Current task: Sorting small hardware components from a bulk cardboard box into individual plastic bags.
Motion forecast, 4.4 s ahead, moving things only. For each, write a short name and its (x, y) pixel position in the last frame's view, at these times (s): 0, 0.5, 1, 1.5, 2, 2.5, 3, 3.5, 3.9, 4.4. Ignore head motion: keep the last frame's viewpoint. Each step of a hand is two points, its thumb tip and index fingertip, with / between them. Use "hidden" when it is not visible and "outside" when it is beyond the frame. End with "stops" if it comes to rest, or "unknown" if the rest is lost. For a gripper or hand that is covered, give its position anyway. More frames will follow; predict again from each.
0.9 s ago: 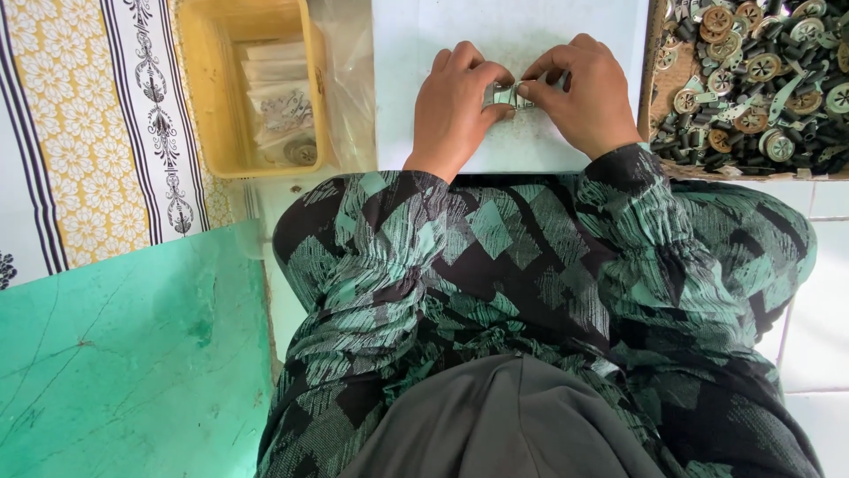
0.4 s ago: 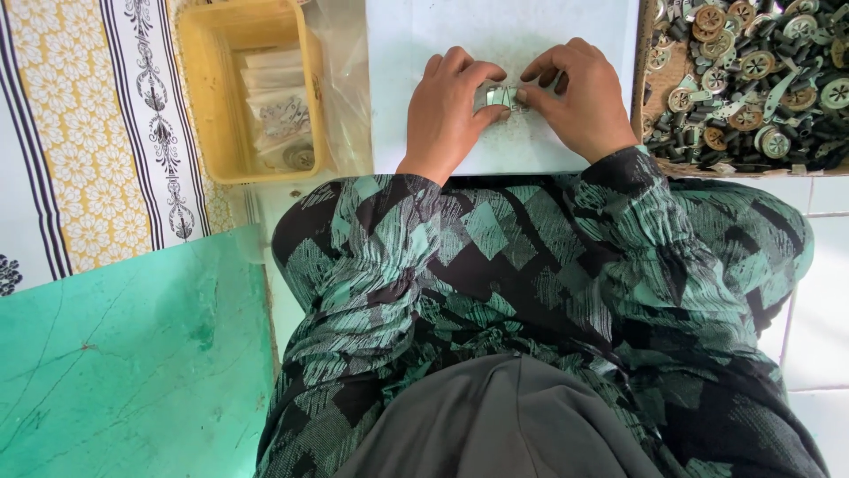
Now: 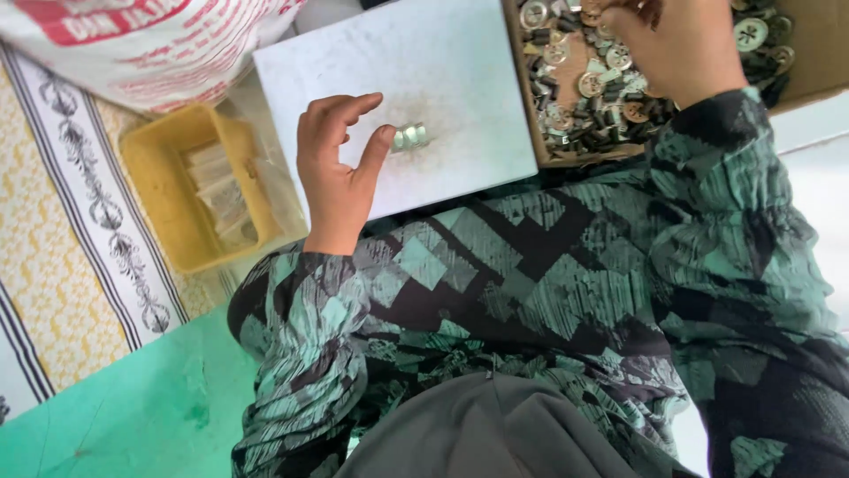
left hand: (392, 125)/(382, 99) (619, 77)/(649, 26) (591, 100)/(619, 56) (559, 75)/(568, 52) (586, 62)/(585, 33) (609, 30)/(606, 17) (600, 28)/(612, 2) (608, 27)/(604, 21) (598, 31)/(604, 12) (596, 28)/(604, 12)

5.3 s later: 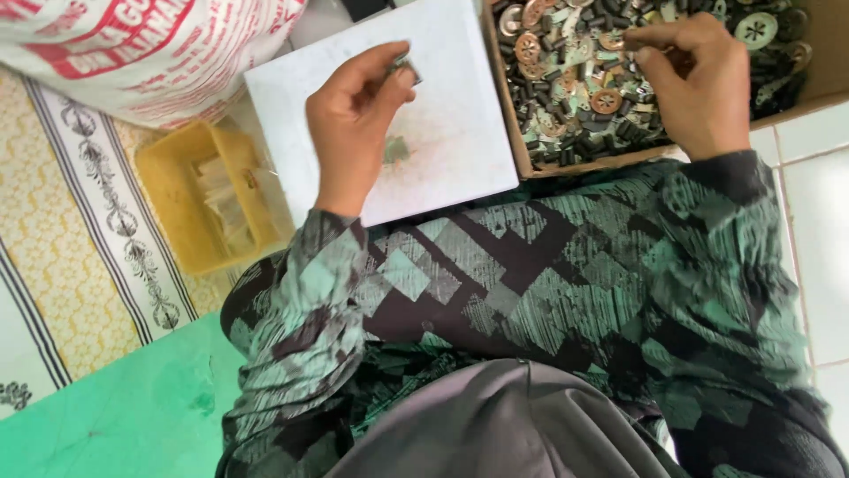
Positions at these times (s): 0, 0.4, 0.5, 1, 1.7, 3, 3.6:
small silver metal bracket: (405, 69) (300, 149) (304, 155) (303, 158) (328, 164) (327, 164) (357, 171)
thin small metal piece: (624, 49) (397, 160) (366, 169) hidden hidden hidden hidden
left hand: (407, 79)/(401, 50) (302, 156)/(293, 135) (307, 157)/(300, 138) (306, 159)/(305, 142) (339, 167)/(335, 152) (320, 166)/(315, 160) (371, 183)/(324, 148)
right hand: (641, 46)/(630, 36) (409, 158)/(409, 154) (377, 166)/(372, 166) (369, 179)/(369, 176) (331, 165)/(336, 158) (336, 146)/(345, 164) (361, 150)/(364, 155)

